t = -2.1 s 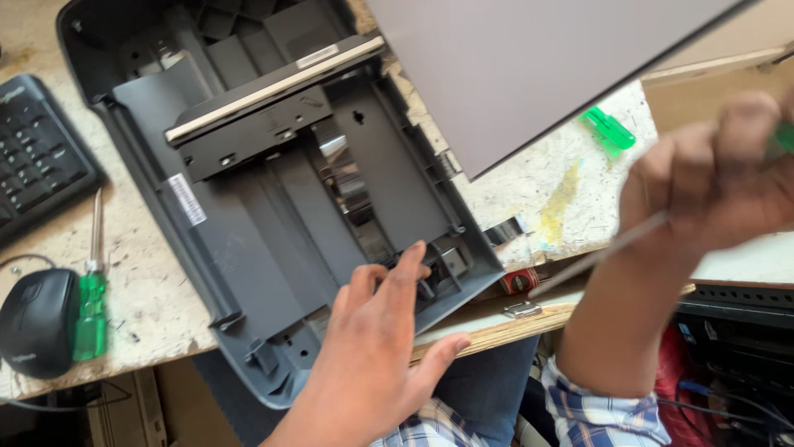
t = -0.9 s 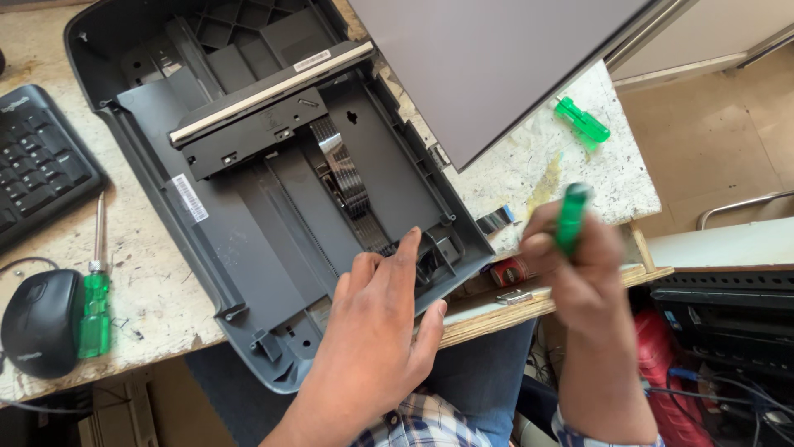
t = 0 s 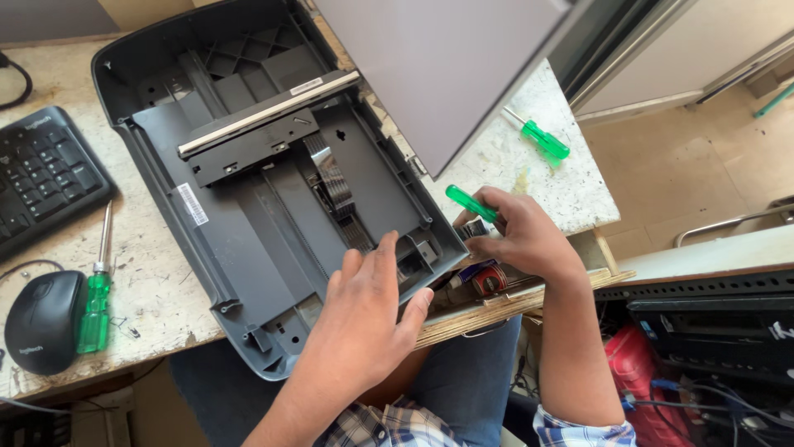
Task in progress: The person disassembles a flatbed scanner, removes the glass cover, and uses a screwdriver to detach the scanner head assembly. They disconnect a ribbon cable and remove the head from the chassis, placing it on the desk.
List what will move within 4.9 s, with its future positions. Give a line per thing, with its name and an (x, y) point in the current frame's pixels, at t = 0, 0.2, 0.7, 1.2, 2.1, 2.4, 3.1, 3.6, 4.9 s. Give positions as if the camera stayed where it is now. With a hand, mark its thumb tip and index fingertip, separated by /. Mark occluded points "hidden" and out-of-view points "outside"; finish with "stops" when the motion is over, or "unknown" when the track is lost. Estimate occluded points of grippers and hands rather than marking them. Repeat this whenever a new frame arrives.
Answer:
long green-handled screwdriver: (481, 209) (485, 210) (481, 228) (488, 262) (496, 250) (489, 245) (480, 264) (471, 279) (473, 285)
left hand: (426, 295)/(390, 233) (416, 275)/(397, 243) (407, 264)/(387, 273) (393, 271)/(384, 276) (396, 272)/(383, 284) (391, 273)/(382, 281) (399, 273)/(390, 262) (393, 273)/(383, 280) (403, 272)/(379, 270)
right hand: (471, 249)/(465, 220) (471, 247)/(463, 218) (462, 254)/(459, 222) (445, 257)/(451, 226) (458, 245)/(459, 234) (465, 254)/(471, 230) (456, 264)/(451, 242) (461, 276)/(438, 251) (450, 276)/(445, 256)

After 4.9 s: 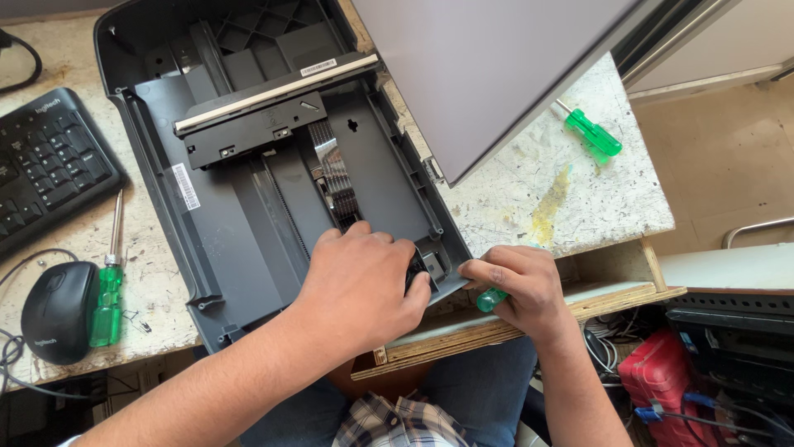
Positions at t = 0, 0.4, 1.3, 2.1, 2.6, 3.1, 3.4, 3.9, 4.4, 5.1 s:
long green-handled screwdriver: (493, 298) (493, 297) (492, 298) (492, 295) (491, 295) (492, 295) (490, 294) (492, 294) (497, 299) (533, 365)
wide black ribbon cable: (342, 201) (343, 199) (344, 204) (346, 199) (344, 200) (344, 200) (343, 201) (345, 202) (424, 258) (445, 338)
left hand: (416, 280)/(390, 274) (405, 274)/(386, 278) (414, 283)/(395, 271) (411, 269)/(395, 275) (417, 264)/(401, 274) (404, 276)/(386, 285) (402, 275)/(382, 287) (400, 287)/(384, 290) (409, 280)/(395, 273) (416, 371)/(426, 353)
right hand: (467, 284)/(463, 264) (465, 285)/(463, 263) (465, 286)/(462, 263) (464, 283)/(464, 260) (473, 283)/(461, 257) (477, 282)/(461, 255) (477, 286)/(460, 255) (477, 284)/(462, 257) (475, 283)/(465, 252) (458, 370)/(467, 321)

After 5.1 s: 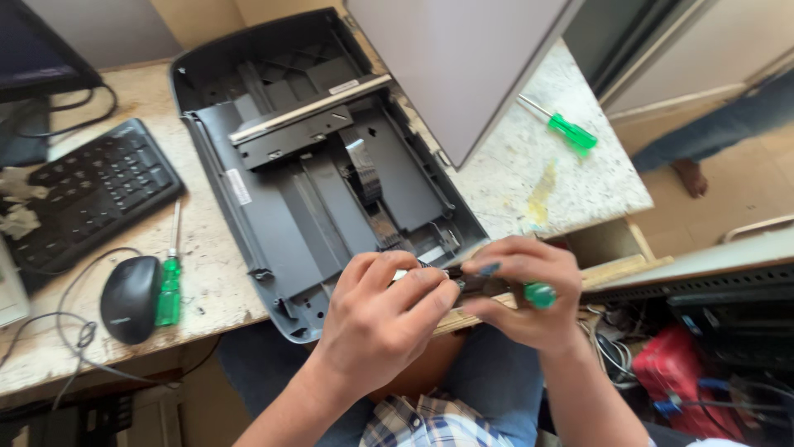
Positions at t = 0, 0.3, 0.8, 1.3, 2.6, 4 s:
long green-handled screwdriver: (537, 294) (526, 340) (509, 360) (509, 367) (527, 216) (438, 128)
wide black ribbon cable: (462, 278) (468, 297) (462, 291) (461, 289) (444, 226) (419, 183)
small white ribbon cable: (401, 274) (406, 272) (407, 271) (402, 271) (415, 265) (415, 265)
left hand: (439, 307)/(447, 285) (442, 298)/(447, 282) (441, 296)/(449, 282) (438, 300)/(440, 286) (356, 312)/(349, 318) (416, 284)/(437, 247)
right hand: (474, 308)/(479, 266) (476, 298)/(465, 293) (462, 305)/(463, 306) (465, 305)/(471, 304) (519, 201)/(538, 198) (432, 156)/(435, 140)

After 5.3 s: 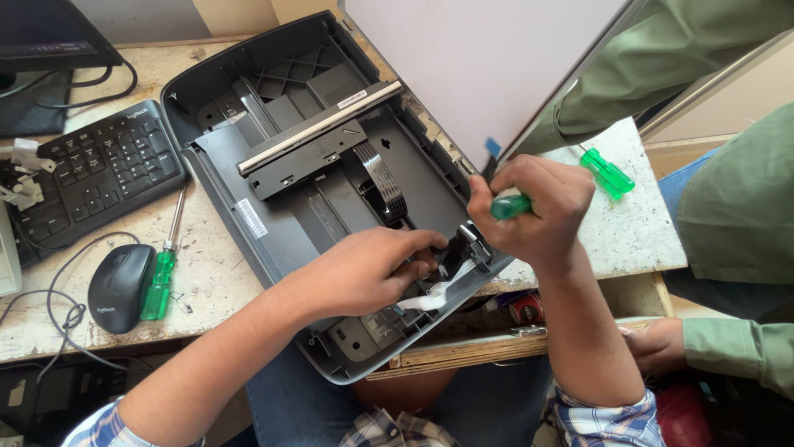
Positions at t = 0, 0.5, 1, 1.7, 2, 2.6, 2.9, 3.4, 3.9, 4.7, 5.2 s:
long green-handled screwdriver: (511, 206) (546, 197) (558, 182) (494, 213) (451, 247) stops
wide black ribbon cable: (465, 238) (472, 259) (462, 270) (462, 270) (462, 270) (417, 264) (412, 259) (413, 262) (427, 244) (419, 261) (415, 268)
left hand: (423, 272)/(443, 243) (411, 284)/(436, 270) (378, 321)/(441, 308) (387, 331)/(401, 321) (386, 323)/(397, 297) (384, 334)/(394, 280) (375, 335)/(398, 285) (384, 330)/(397, 288) (378, 323)/(397, 286) (388, 333)/(403, 288) (388, 336)/(408, 287)
right hand: (475, 175)/(499, 193) (526, 208)/(547, 192) (540, 176)/(551, 162) (483, 182)/(491, 171) (484, 183)/(492, 174) (453, 286)/(441, 265) (447, 275)/(444, 273) (450, 259)/(425, 239) (452, 230)/(446, 222) (460, 249)/(452, 252) (449, 268)/(439, 263)

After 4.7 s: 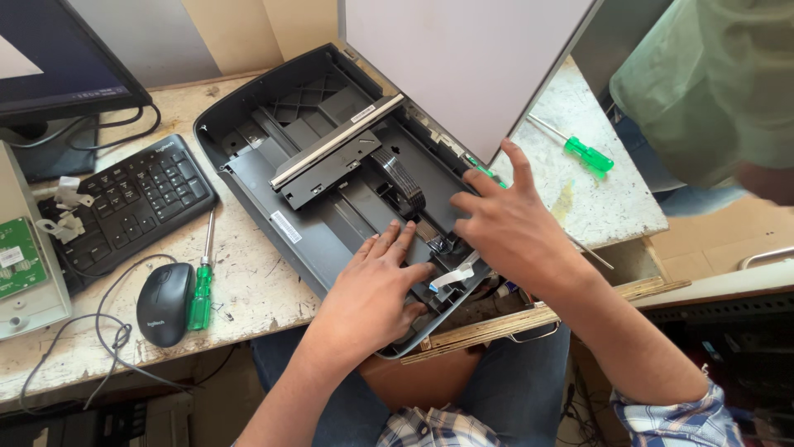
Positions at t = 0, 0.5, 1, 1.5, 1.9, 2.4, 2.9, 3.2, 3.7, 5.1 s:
right hand: (479, 230)/(472, 233) (470, 248)/(461, 244) (461, 265)/(454, 245) (461, 250)/(454, 241) (467, 247)/(451, 239) (466, 245)/(460, 238) (463, 246)/(452, 237) (467, 245)/(463, 238) (464, 244)/(479, 236) (460, 228)/(481, 234)

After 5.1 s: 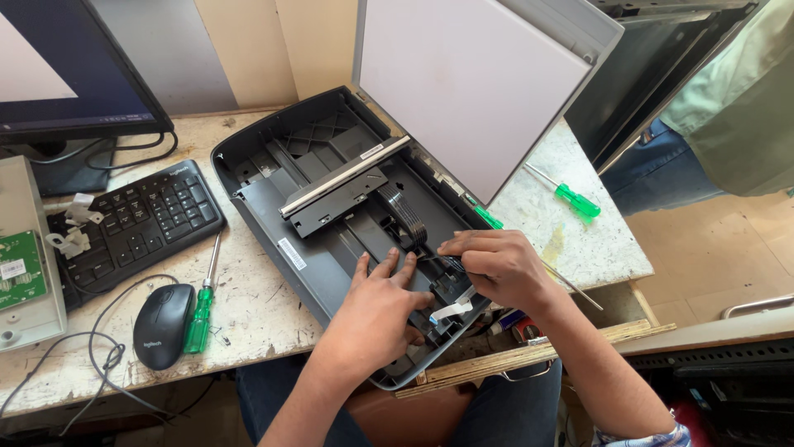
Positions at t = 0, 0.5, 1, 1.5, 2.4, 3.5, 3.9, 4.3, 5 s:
wide black ribbon cable: (452, 266) (453, 264) (459, 257) (461, 257) (465, 250) (460, 219) (461, 210) (456, 203) (451, 199)
left hand: (417, 346)/(434, 301) (415, 345)/(434, 302) (416, 346)/(432, 305) (412, 347)/(432, 304) (440, 270)/(429, 255) (410, 224)/(405, 215) (313, 191)/(299, 195) (306, 182)/(296, 196) (313, 186)/(300, 206)
right hand: (462, 262)/(482, 269) (463, 261)/(484, 269) (467, 261)/(490, 266) (472, 261)/(494, 266) (454, 252)/(466, 247) (429, 247)/(428, 232) (419, 236)/(441, 232) (420, 233)/(435, 232) (421, 227)/(432, 226)

